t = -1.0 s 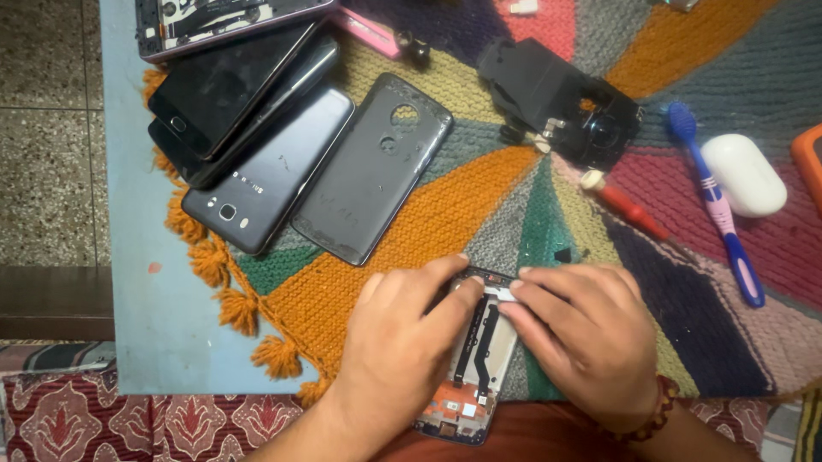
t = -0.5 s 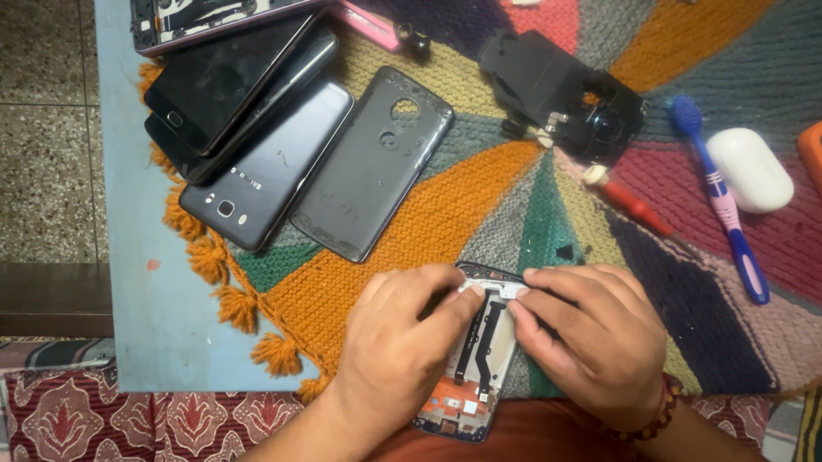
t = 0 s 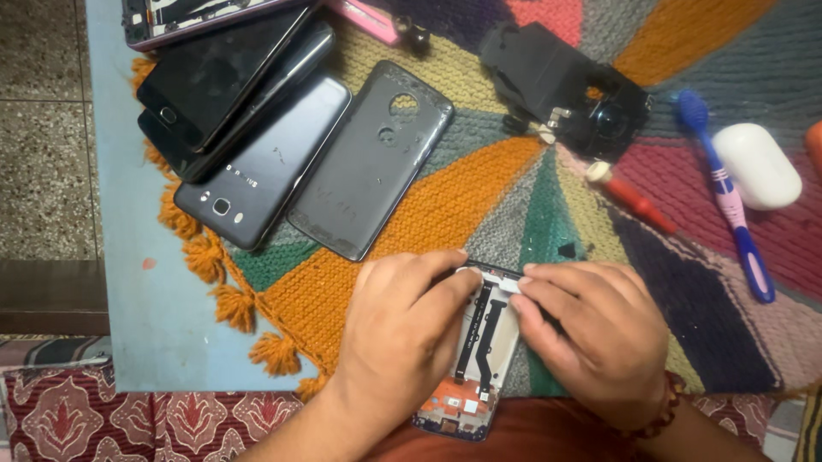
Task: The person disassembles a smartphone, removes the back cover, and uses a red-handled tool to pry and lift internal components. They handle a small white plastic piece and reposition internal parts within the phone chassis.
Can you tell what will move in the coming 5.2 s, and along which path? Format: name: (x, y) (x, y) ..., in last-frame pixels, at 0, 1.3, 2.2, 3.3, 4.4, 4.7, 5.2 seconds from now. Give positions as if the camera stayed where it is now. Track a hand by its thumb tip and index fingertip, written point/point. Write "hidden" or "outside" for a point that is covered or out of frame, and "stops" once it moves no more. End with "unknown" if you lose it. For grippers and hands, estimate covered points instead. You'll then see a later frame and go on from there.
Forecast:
small white circuit board: (496, 281) (498, 282) (531, 253) (542, 234) stops
left hand: (461, 299)/(475, 273) (454, 307)/(465, 278) (462, 300)/(476, 254) (501, 301)/(505, 289) (480, 373)/(476, 320) (461, 444)/(445, 354) outside/(430, 356)
right hand: (517, 301)/(528, 284) (510, 307)/(518, 294) (548, 276)/(556, 261) (565, 257)/(575, 233) (592, 308)/(597, 279) (542, 331)/(548, 300) (442, 421)/(444, 394)

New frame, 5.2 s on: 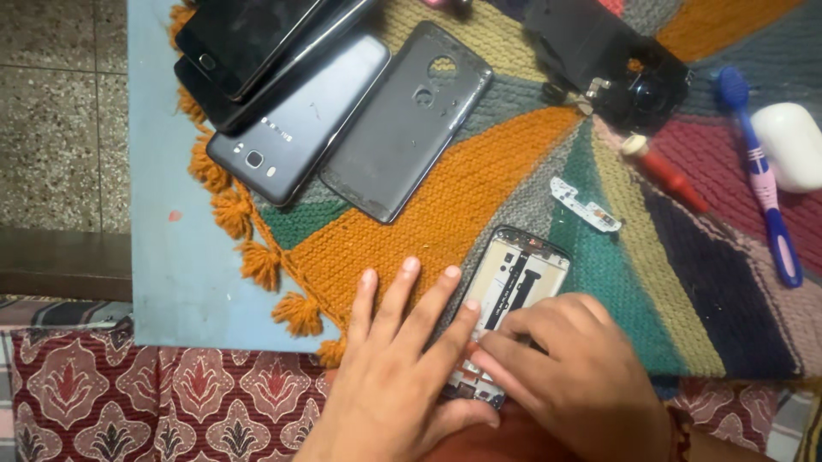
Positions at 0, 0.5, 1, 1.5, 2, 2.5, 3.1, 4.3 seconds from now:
thin black and copper flex cable: (505, 295) (500, 289) (509, 282) (514, 282) (527, 275) (531, 273) (522, 282) (544, 250)
left hand: (491, 419)/(472, 307) (481, 412)/(467, 300) (478, 418)/(467, 304) (477, 419)/(466, 300) (484, 418)/(470, 302) (492, 380)/(471, 301) (499, 342)/(486, 280) (498, 333)/(486, 268)
right hand: (483, 370)/(487, 343) (482, 341)/(491, 325) (518, 316)/(520, 305) (538, 299)/(540, 300) (561, 260)/(553, 277) (562, 260)/(553, 269) (518, 312)/(530, 267) (538, 269)/(545, 256)

